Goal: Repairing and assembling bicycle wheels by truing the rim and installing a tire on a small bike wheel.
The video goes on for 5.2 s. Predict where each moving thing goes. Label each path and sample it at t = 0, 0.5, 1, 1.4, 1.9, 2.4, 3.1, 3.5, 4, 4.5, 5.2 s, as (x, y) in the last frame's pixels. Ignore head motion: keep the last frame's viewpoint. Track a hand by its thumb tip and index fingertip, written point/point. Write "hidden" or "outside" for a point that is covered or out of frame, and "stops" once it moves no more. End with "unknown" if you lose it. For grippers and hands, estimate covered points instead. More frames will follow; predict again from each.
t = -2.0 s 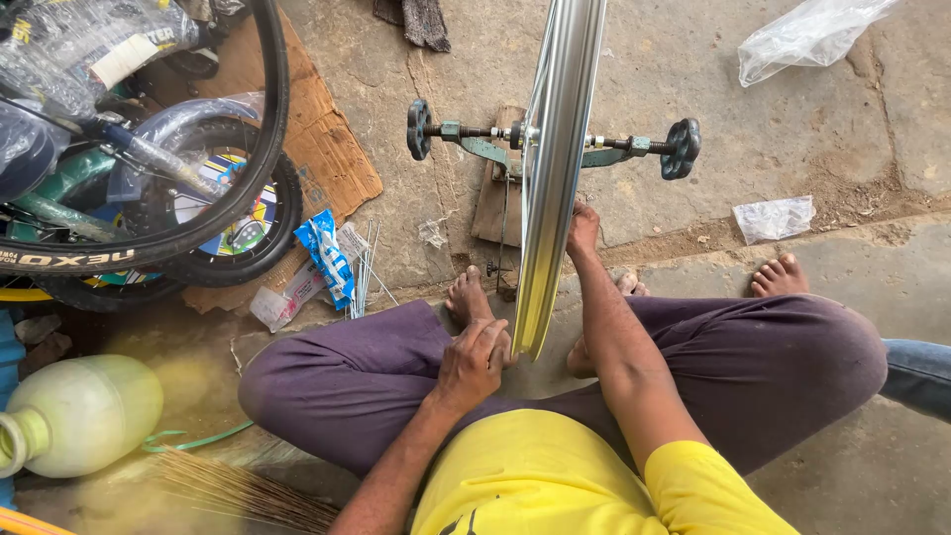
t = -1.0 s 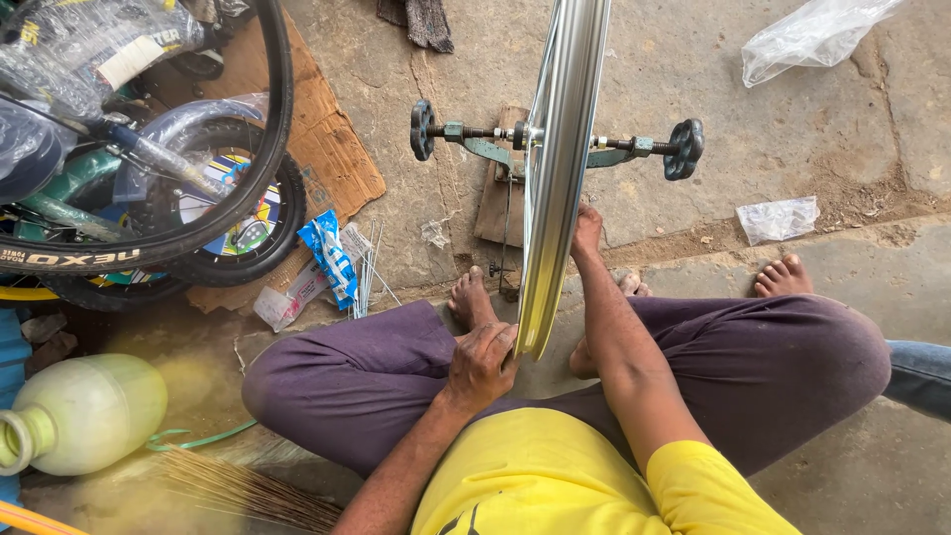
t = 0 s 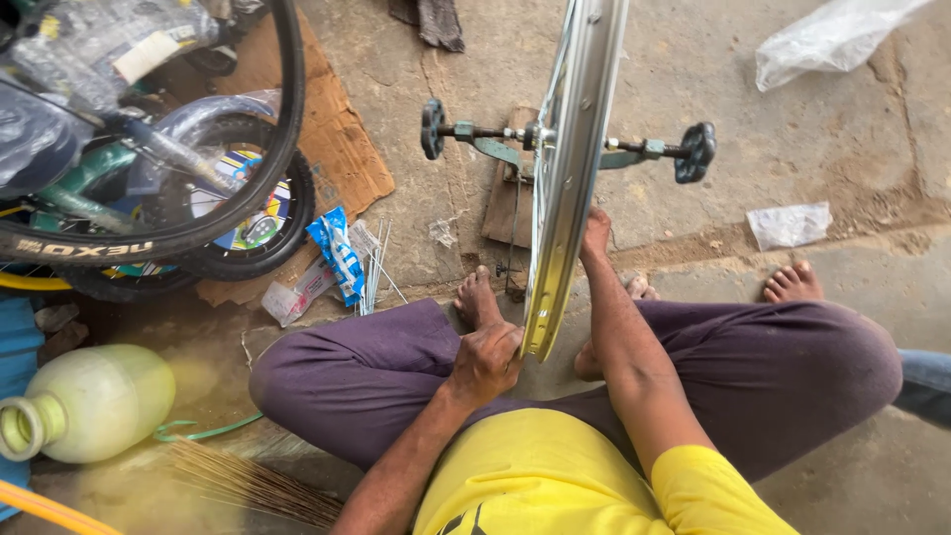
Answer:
silver spoked bicycle wheel: (574, 152) (564, 159) (563, 159) (561, 157) (549, 165) (535, 161) (563, 122) (574, 127) (577, 130) (576, 128) (593, 128)
small round metal spoke wrench: hidden hidden hidden hidden (571, 247) (544, 290) hidden hidden hidden hidden hidden
left hand: (525, 345)/(520, 333) (522, 347)/(509, 310) (532, 350)/(519, 339) (525, 349)/(517, 336) (517, 276)/(515, 269) (523, 312)/(517, 294) (537, 295)/(534, 276) (531, 285)/(532, 279) (536, 287)/(536, 282) (545, 293)/(528, 294) (543, 293)/(536, 280)
right hand: (580, 206)/(570, 213) (581, 204)/(567, 209) (561, 206)/(572, 203) (564, 208)/(574, 202) (575, 246)/(577, 228) (544, 288)/(542, 278) (543, 280)/(536, 269) (546, 287)/(537, 284) (548, 294)/(539, 289) (538, 298)/(544, 290) (550, 295)/(548, 288)

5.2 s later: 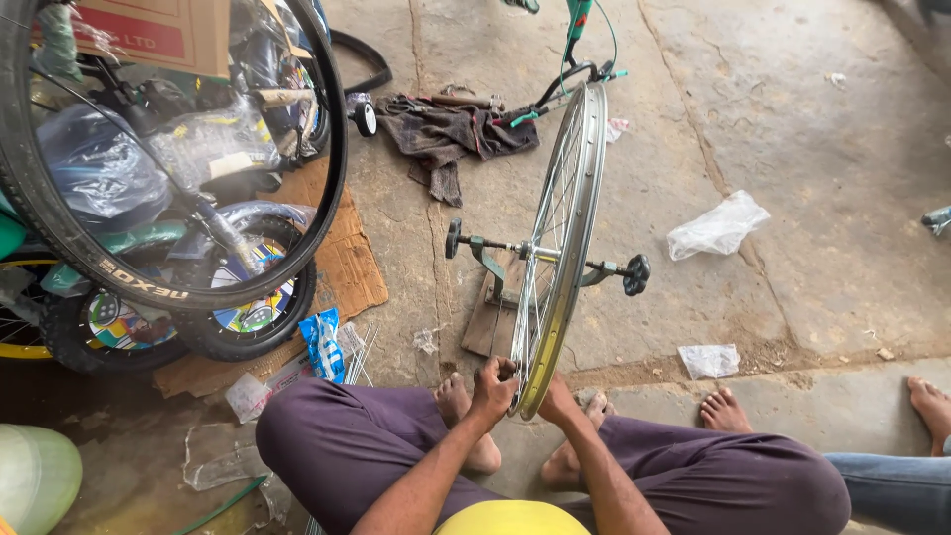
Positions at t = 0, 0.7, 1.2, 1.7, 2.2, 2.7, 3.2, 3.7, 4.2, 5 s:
silver spoked bicycle wheel: (562, 250) (566, 250) (563, 250) (564, 247) (553, 249) (554, 249) (552, 249) (552, 247) (554, 245) (523, 281)
left hand: (519, 378)/(513, 367) (521, 368)/(513, 371) (514, 361)/(515, 371) (516, 362)/(516, 383) (519, 369)/(517, 365) (508, 362)/(513, 383) (516, 370)/(518, 375) (518, 378)/(505, 377) (520, 359)/(510, 362) (506, 380)/(504, 370)

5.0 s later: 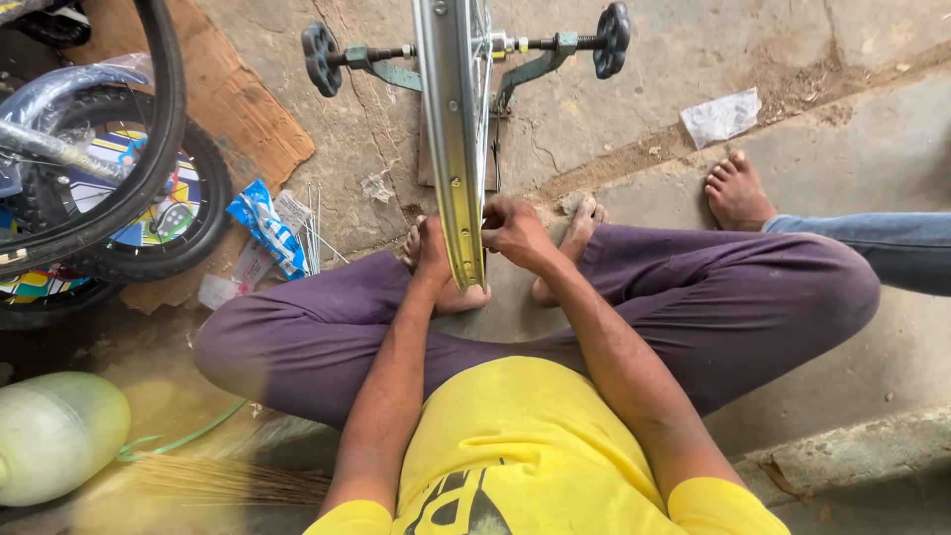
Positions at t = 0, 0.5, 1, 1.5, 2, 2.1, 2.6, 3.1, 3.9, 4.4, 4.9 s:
silver spoked bicycle wheel: (455, 92) (455, 96) (458, 95) (461, 78) (473, 58) (471, 55) (463, 74) (463, 86) stops
small round metal spoke wrench: (487, 226) (487, 224) (495, 226) (506, 183) (518, 180) (513, 173) (514, 180) (501, 175) (504, 178) stops
left hand: (467, 225)/(463, 214) (483, 226)/(476, 218) (482, 222)/(460, 228) (427, 68)/(430, 105) (440, 160)/(442, 176) (438, 163)/(433, 170) (448, 120)/(439, 119) (439, 127)/(438, 129) (440, 132)/(439, 129) (440, 128)/(442, 131) (458, 127)/(454, 132)
right hand: (475, 232)/(477, 224) (476, 234)/(483, 221) (484, 224)/(473, 219) (508, 178)/(507, 164) (521, 169)/(522, 157) (518, 170)/(519, 158) (514, 166)/(518, 156) (501, 170)/(503, 160) (505, 173)/(507, 164) (505, 175)/(507, 166) (510, 172)/(513, 161)

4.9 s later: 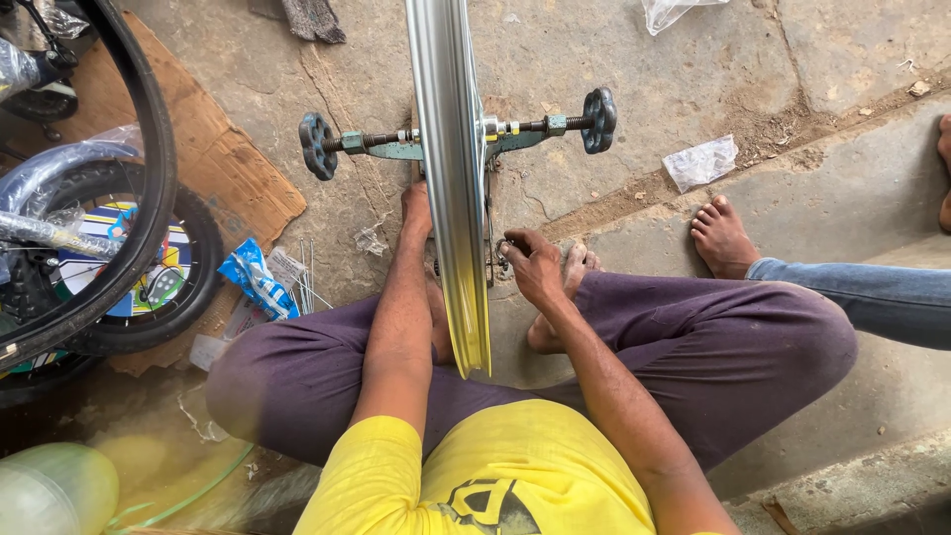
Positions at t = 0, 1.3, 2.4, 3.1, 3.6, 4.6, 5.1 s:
silver spoked bicycle wheel: (453, 153) (468, 156) (452, 163) (520, 156) (508, 163) (444, 162) (445, 164)
left hand: (450, 191)/(446, 197) (441, 196)/(443, 190) (441, 188)/(444, 195) (457, 197)/(446, 199) (458, 198)/(448, 201) (433, 221)/(430, 223) (410, 250)/(414, 252)
right hand: (505, 245)/(507, 233) (508, 255)/(510, 243) (516, 308)/(497, 301) (516, 315)/(517, 308) (512, 316)/(519, 310) (515, 298)/(496, 291) (518, 316)/(495, 313)

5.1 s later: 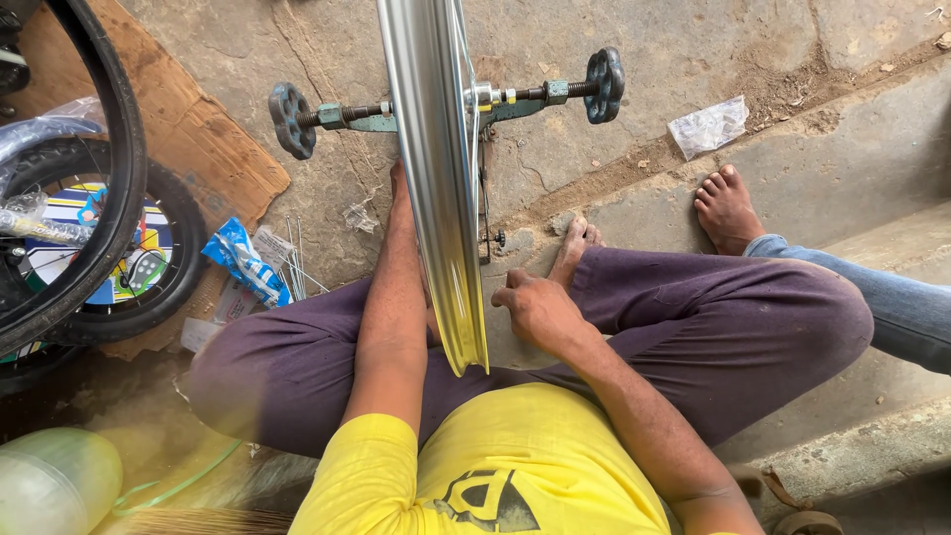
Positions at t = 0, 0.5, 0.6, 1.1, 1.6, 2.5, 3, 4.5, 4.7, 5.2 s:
silver spoked bicycle wheel: (438, 137) (434, 134) (432, 135) (442, 138) (452, 87) (439, 109) (436, 116) (424, 139) (425, 144) (446, 154)
small round metal spoke wrench: hidden hidden hidden hidden hidden hidden (490, 300) (476, 259) (477, 265) (490, 292)
left hand: (404, 233)/(408, 234) (428, 135)/(438, 144) (426, 133)/(437, 142) (424, 146)/(433, 153) (439, 157)/(438, 158) (425, 150)/(417, 132) (414, 145)/(425, 149) (475, 297)/(454, 259) (476, 309)/(454, 256) (449, 339)/(475, 311)
right hand: (520, 302)/(495, 299) (524, 323)/(499, 314) (515, 324)/(498, 318) (487, 342)/(490, 321) (494, 327)/(482, 307) (494, 352)/(496, 340) (483, 336)/(481, 311) (478, 258)/(468, 245) (480, 267)/(473, 252) (486, 294)/(484, 273)

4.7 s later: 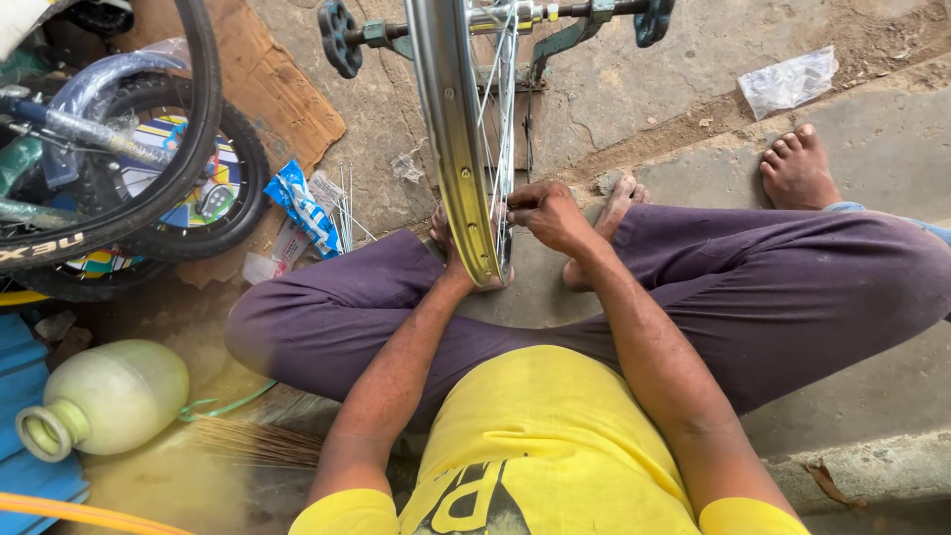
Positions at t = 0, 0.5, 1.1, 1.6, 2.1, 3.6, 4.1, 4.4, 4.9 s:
silver spoked bicycle wheel: (465, 89) (470, 70) (470, 28) (469, 23) (453, 34) (487, 69) outside outside outside
small round metal spoke wrench: (508, 214) (505, 216) (513, 116) hidden hidden hidden (642, 16) (638, 35) (645, 144)
left hand: (505, 262)/(488, 207) (461, 255)/(493, 242) (446, 168)/(461, 172) (472, 112)/(459, 121) (392, 114)/(417, 61) outside (483, 196)/(496, 206) (462, 190)/(460, 197) (480, 196)/(470, 196)
right hand: (511, 216)/(505, 201) (501, 217)/(501, 195) (523, 164)/(463, 118) (499, 147)/(451, 73) (429, 70)/(491, 91) outside (683, 15)/(655, 19) (679, 35)/(653, 32) (666, 139)/(656, 142)

